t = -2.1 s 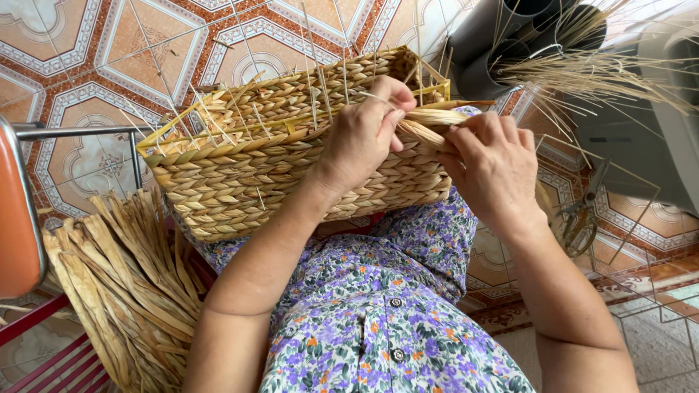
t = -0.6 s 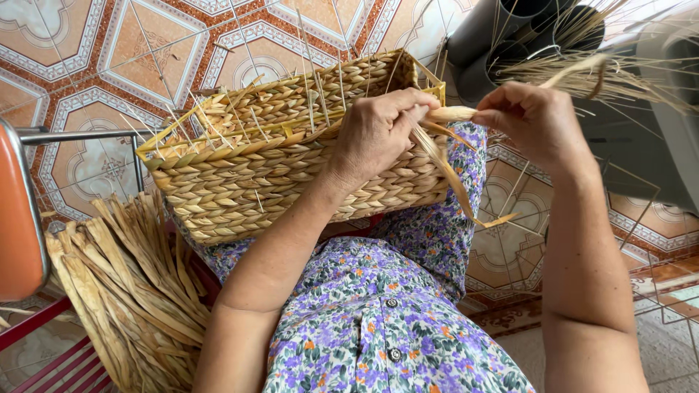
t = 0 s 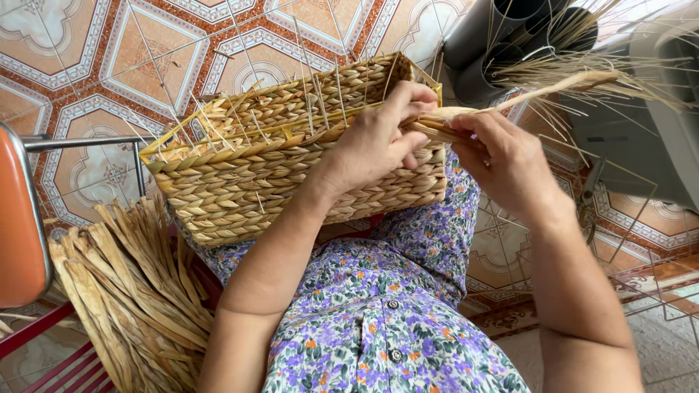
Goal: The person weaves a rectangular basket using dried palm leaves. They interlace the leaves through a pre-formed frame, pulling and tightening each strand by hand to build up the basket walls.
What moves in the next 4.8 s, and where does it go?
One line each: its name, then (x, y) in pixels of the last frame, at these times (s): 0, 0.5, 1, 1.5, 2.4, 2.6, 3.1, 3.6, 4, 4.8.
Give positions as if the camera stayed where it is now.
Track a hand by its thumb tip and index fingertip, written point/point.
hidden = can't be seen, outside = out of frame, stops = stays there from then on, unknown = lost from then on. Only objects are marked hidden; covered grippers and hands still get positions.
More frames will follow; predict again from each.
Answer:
woven rectangular basket: (297, 158) (297, 155) (297, 155) (297, 157) (294, 162) (298, 161) (295, 159) (296, 159) (296, 161) (266, 170)
dried palm leaf strand: (448, 131) (520, 80) (530, 55) (554, 89) (356, 130) (364, 139) (487, 85) (519, 107) (551, 95) (486, 46)
dried palm leaf strand: (524, 96) (463, 157) (534, 160) (469, 165) (470, 180) (470, 180) (470, 180) (470, 180) (472, 118) (451, 93)
left hand: (424, 131)/(425, 101) (433, 109)/(425, 104) (433, 127)/(420, 115) (431, 111)/(419, 107) (408, 116)/(409, 88) (409, 119)/(411, 85) (367, 128)/(366, 113) (415, 98)/(432, 57) (421, 92)/(436, 73) (401, 63)/(388, 54)
right hand: (447, 140)/(452, 120) (458, 124)/(454, 119) (432, 102)/(445, 82) (436, 90)/(443, 77) (482, 65)/(479, 75) (500, 75)/(492, 68) (523, 69)/(510, 77) (579, 113)/(512, 114) (479, 122)/(481, 110) (473, 116)/(473, 100)

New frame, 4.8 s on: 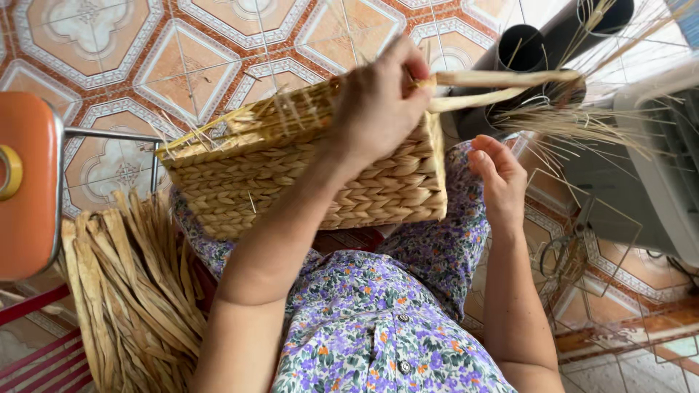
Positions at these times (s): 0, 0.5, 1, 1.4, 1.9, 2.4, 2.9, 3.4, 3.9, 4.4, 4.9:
woven rectangular basket: (306, 162) (364, 190) (335, 236) (320, 238) (328, 219) (312, 230) (308, 233) (322, 220) (332, 211) (320, 218) (322, 217)
dried palm leaf strand: (502, 79) (437, 220) (372, 333) (330, 363) (403, 225) (322, 234) (326, 230) (375, 211) (361, 209) (337, 224) (360, 223)
dried palm leaf strand: (481, 100) (412, 315) outside outside (348, 370) (331, 375) (406, 296) (306, 240) (339, 248) (350, 269) hidden
left hand: (432, 86)/(422, 78) (259, 207)/(271, 185) (273, 248)/(265, 249) (254, 251)/(245, 245) (276, 221)/(269, 228) (257, 234)/(265, 228) (256, 238)/(258, 232) (276, 228)/(267, 228) (291, 217)/(294, 215) (242, 247)/(225, 233) (308, 242)/(294, 229)
right hand: (483, 144)/(483, 132) (465, 232)/(473, 175) (444, 253)/(468, 227) (316, 250)/(293, 232) (312, 267)/(288, 249) (356, 229)/(365, 218) (346, 242)/(338, 242) (323, 211)/(302, 193) (328, 240)/(330, 213) (343, 234)/(350, 215) (479, 175)/(462, 156)

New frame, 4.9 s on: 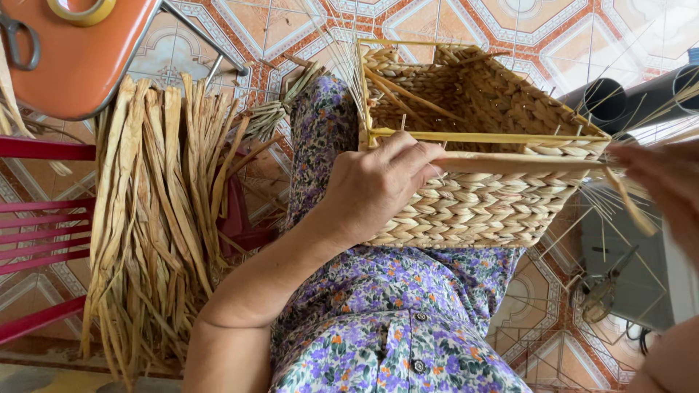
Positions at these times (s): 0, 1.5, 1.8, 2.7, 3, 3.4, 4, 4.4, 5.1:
woven rectangular basket: (467, 151) (453, 144) (452, 145) (461, 150) (465, 151) (466, 149) (480, 147) (472, 150) (465, 148)
dried palm leaf strand: (513, 164) (467, 229) (462, 224) (459, 237) (519, 223) (530, 238) (530, 238) (475, 219) (418, 282)
dried palm leaf strand: hidden (482, 185) (438, 136) (454, 115) (489, 115) (541, 62) (488, 159) (341, 121) hidden
left hand: (436, 173)/(434, 154) (414, 195)/(407, 192) (419, 200)/(406, 188) (414, 164)/(411, 152) (411, 149)/(406, 139) (469, 172)/(471, 139) (428, 125)/(428, 114) (330, 115)/(364, 97) (442, 234)/(456, 211)
right hand: (606, 170)/(598, 148) (400, 109)/(401, 113) (411, 66)/(405, 64) (447, 137)/(432, 127) (473, 139)/(471, 130) (515, 134)/(494, 140) (547, 180)/(509, 169) (443, 192)/(455, 183) (428, 136)/(435, 126)

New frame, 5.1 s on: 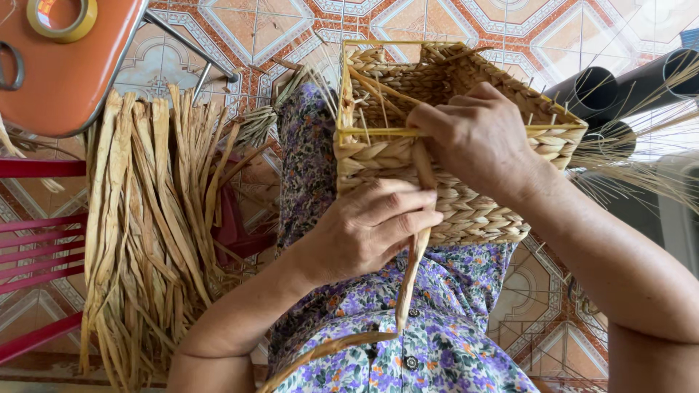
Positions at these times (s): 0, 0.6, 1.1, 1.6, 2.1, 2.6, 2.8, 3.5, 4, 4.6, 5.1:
dried palm leaf strand: (406, 295) (406, 295) (406, 295) (406, 295) (402, 297) (532, 288) (531, 295) (407, 230) (400, 262) (394, 261) (394, 261)
dried palm leaf strand: hidden hidden hidden hidden hidden hidden hidden (364, 88) (288, 150) (286, 149) (358, 143)
left hand: (428, 236)/(440, 213) (388, 174)/(400, 153) (390, 168)/(386, 151) (389, 170)/(384, 159) (403, 150)/(390, 146) (402, 156)/(400, 139) (400, 151)/(388, 146) (411, 279)/(401, 272) (391, 171)/(386, 151) (379, 165)/(366, 133) (366, 175)/(340, 140)
right hand: (412, 137)/(419, 126) (394, 125)/(385, 102) (393, 122)/(385, 125) (382, 98)/(386, 120) (410, 142)/(407, 124) (443, 156)/(439, 146) (459, 133)/(445, 123) (421, 138)/(421, 121) (418, 135)/(422, 124) (406, 136)/(405, 123) (412, 123)/(418, 120)

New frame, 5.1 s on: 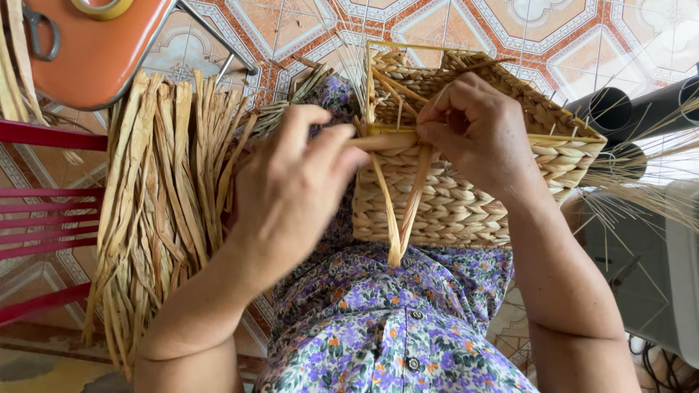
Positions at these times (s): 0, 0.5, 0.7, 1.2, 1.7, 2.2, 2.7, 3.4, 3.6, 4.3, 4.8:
dried palm leaf strand: (395, 257) (344, 180) (310, 126) (470, 43) (299, 145) (249, 130) (244, 119) (342, 225) (344, 223) (351, 226) (351, 226)
dried palm leaf strand: (371, 142) (313, 145) (306, 143) (277, 140) (353, 174) hidden hidden (331, 138) (304, 169) (311, 224) (368, 196)
left hand: (378, 172)/(355, 136) (317, 199)/(311, 196) (323, 221)/(302, 180) (405, 139)/(400, 137) (339, 147)/(329, 150) (353, 147)/(353, 137) (358, 135)/(352, 131) (365, 166)/(364, 147) (377, 161)/(372, 145) (401, 163)/(390, 140) (404, 169)/(395, 148)
right hand: (425, 127)/(432, 124) (408, 171)/(406, 147) (404, 139)/(412, 129) (421, 131)/(427, 118) (414, 130)/(419, 127) (395, 158)/(395, 139) (396, 148)/(398, 139) (401, 155)/(398, 142) (410, 170)/(402, 153) (422, 136)/(413, 139) (425, 134)/(404, 130)

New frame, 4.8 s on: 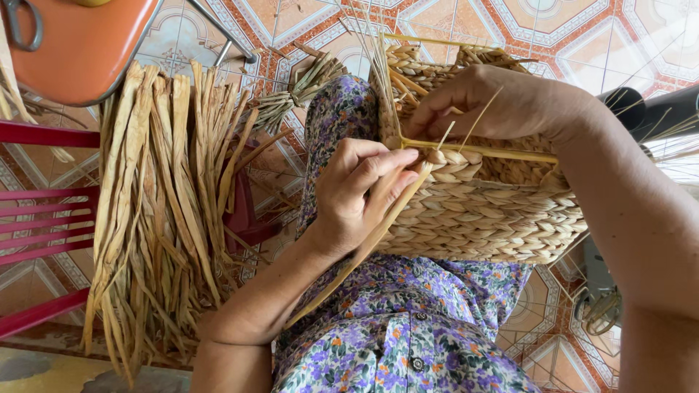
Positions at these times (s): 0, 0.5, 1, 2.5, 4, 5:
dried palm leaf strand: (377, 202) hidden hidden (304, 161) (318, 135) (318, 135)
large metal scissors: hidden hidden hidden (617, 278) (664, 325) (511, 163)
left hand: (415, 174)/(408, 154) (402, 167)/(393, 144) (389, 155)/(390, 142) (318, 158)/(332, 154) (279, 164)/(288, 159) (336, 194)/(338, 188)
right hand: (436, 135)/(413, 129) (442, 137)/(422, 125) (449, 134)/(432, 127) outside (649, 301)/(683, 283) (530, 212)/(541, 146)

